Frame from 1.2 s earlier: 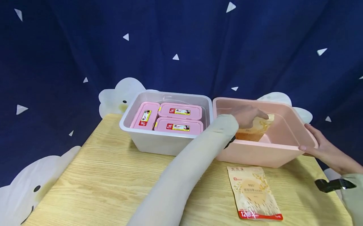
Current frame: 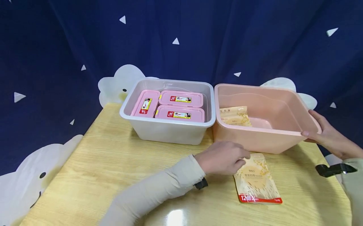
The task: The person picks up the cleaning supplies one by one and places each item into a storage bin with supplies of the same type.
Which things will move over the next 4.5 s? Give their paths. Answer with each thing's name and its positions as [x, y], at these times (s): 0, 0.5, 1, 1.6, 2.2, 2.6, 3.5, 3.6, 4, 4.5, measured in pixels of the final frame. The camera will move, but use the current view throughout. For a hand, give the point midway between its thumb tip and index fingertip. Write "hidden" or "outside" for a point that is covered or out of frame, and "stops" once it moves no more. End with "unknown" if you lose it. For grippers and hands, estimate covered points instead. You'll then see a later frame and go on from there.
beige wheat-print packet: [256, 177] [256, 177] [254, 181] [250, 181] [251, 181] [252, 181] [253, 177] [255, 177] [257, 155] [260, 112]
left hand: [247, 159] [237, 161] [237, 163] [243, 157] [240, 161] [242, 161] [250, 158] [253, 157] [263, 142] [262, 92]

